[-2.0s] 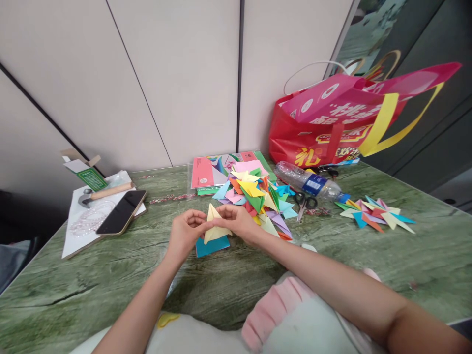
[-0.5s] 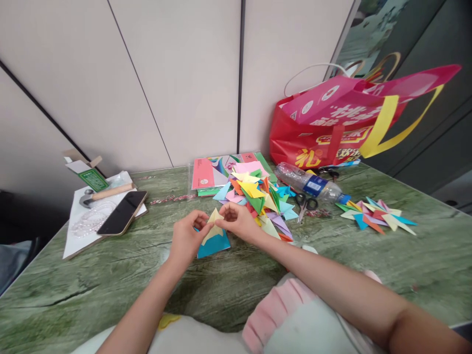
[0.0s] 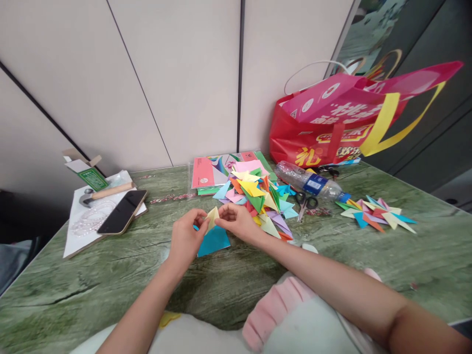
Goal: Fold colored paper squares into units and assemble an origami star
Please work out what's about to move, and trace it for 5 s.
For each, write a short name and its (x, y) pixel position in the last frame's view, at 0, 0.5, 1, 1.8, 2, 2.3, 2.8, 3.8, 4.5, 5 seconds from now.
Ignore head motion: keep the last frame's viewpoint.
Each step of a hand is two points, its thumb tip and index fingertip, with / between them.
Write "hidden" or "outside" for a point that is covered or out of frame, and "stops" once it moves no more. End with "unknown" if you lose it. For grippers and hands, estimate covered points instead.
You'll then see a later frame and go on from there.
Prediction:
pale yellow folded paper: (212, 218) (211, 224) (213, 225) (213, 226) (214, 226) (214, 226) (214, 225) (216, 228) (212, 230) (218, 234)
left hand: (208, 221)/(208, 219) (212, 218)/(208, 215) (213, 218)/(208, 209) (212, 220)/(208, 220) (213, 220)/(209, 222) (215, 220)/(211, 215) (213, 220)/(205, 214) (216, 220)/(210, 220) (218, 221)/(216, 220) (219, 230)/(217, 229)

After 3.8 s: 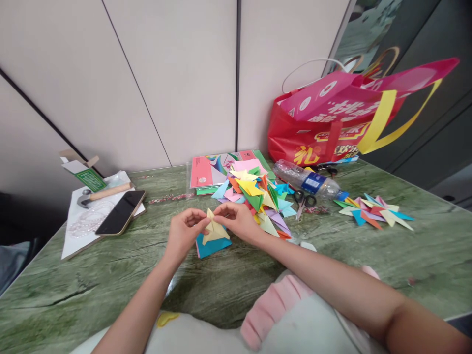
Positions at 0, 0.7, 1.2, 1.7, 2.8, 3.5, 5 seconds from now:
pale yellow folded paper: (214, 228) (210, 230) (216, 233) (211, 229) (206, 217) (209, 212) (213, 214)
left hand: (214, 220)/(208, 220) (216, 221)/(214, 219) (217, 229)/(215, 229) (216, 224)/(215, 228) (212, 222)/(213, 223) (216, 223)/(215, 218) (215, 219)/(216, 222)

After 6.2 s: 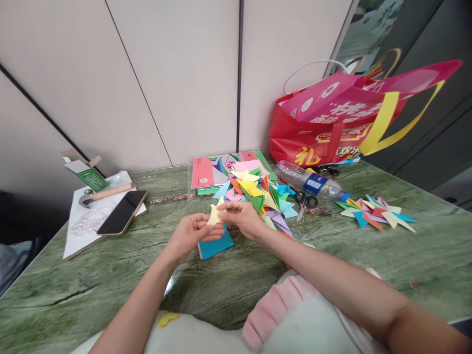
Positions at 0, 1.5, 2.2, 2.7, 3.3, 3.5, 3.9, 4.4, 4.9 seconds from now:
pale yellow folded paper: (215, 214) (213, 220) (209, 224) (207, 226) (205, 226) (205, 227) (210, 231) (214, 224) (217, 213)
left hand: (221, 226)/(218, 222) (219, 228)/(217, 224) (211, 218)/(210, 216) (209, 218)/(204, 213) (213, 224)/(209, 217) (214, 227)/(209, 216) (215, 223)/(211, 213) (211, 219)/(208, 218) (213, 216)/(213, 217)
right hand: (219, 216)/(219, 209) (219, 227)/(213, 215) (217, 222)/(213, 215) (221, 219)/(210, 217) (215, 224)/(213, 220) (214, 224)/(213, 222) (218, 220)/(214, 218) (215, 220)/(210, 218) (212, 226)/(212, 213)

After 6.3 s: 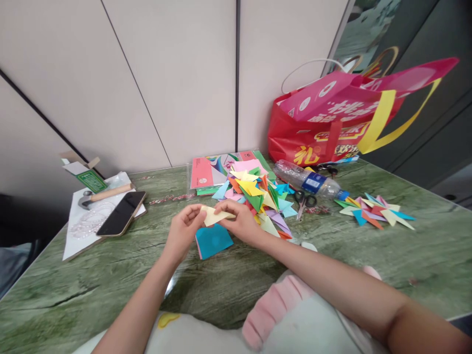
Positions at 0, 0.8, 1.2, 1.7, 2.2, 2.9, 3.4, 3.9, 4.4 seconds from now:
left hand: (207, 212)/(208, 208) (211, 220)/(211, 214) (214, 223)/(215, 220) (210, 218)/(211, 215) (212, 219)/(212, 216) (212, 220)/(213, 218) (205, 214)/(205, 212) (207, 215)/(207, 214) (209, 216)/(210, 214)
right hand: (221, 219)/(214, 215) (217, 217)/(214, 214) (215, 219)/(217, 219) (214, 220)/(211, 217) (216, 217)/(214, 220) (212, 224)/(214, 215) (217, 213)/(217, 214) (215, 216)/(217, 215) (215, 217)/(215, 218)

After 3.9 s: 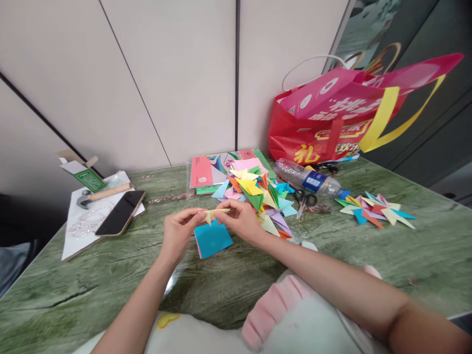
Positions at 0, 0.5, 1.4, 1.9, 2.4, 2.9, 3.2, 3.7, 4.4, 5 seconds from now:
pale yellow folded paper: (212, 214) (212, 216) (217, 217) (220, 222) (218, 229) (216, 226) (210, 232) (205, 224) (204, 199) (205, 207)
left hand: (206, 215)/(207, 213) (209, 215)/(209, 214) (209, 217)/(211, 215) (212, 219)/(214, 222) (217, 224)/(216, 228) (214, 221)/(214, 224) (212, 220)/(211, 225) (205, 217)/(204, 221) (205, 218)/(193, 203) (199, 235)/(198, 219)
right hand: (215, 215)/(216, 214) (215, 216)/(215, 218) (213, 221)/(216, 219) (210, 231)/(217, 226) (208, 237)/(212, 233) (210, 240)/(213, 229) (210, 225)/(212, 228) (213, 225)/(209, 225) (218, 209)/(218, 218) (218, 248)/(212, 224)

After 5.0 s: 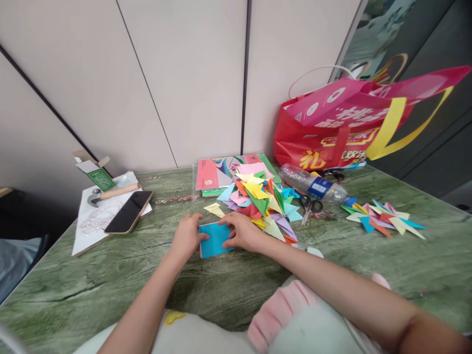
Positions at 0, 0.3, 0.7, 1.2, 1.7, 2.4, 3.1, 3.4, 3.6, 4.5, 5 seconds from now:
blue paper square: (216, 239) (217, 239) (219, 239) (224, 238) (222, 223) (219, 209) (219, 213) stops
pink paper square: hidden hidden hidden (206, 246) (211, 239) (214, 236) stops
left hand: (205, 236)/(204, 220) (205, 235)/(203, 220) (207, 237)/(204, 229) (214, 229)/(205, 228) (203, 226)/(199, 225) (216, 215)/(214, 214) (213, 213)/(206, 197) (213, 214)/(210, 202) (212, 212)/(211, 206) stops
right hand: (223, 249)/(218, 226) (228, 231)/(221, 222) (223, 233)/(221, 218) (222, 228)/(224, 214) (229, 210)/(229, 213) (228, 208)/(228, 210) (226, 213)/(227, 206) stops

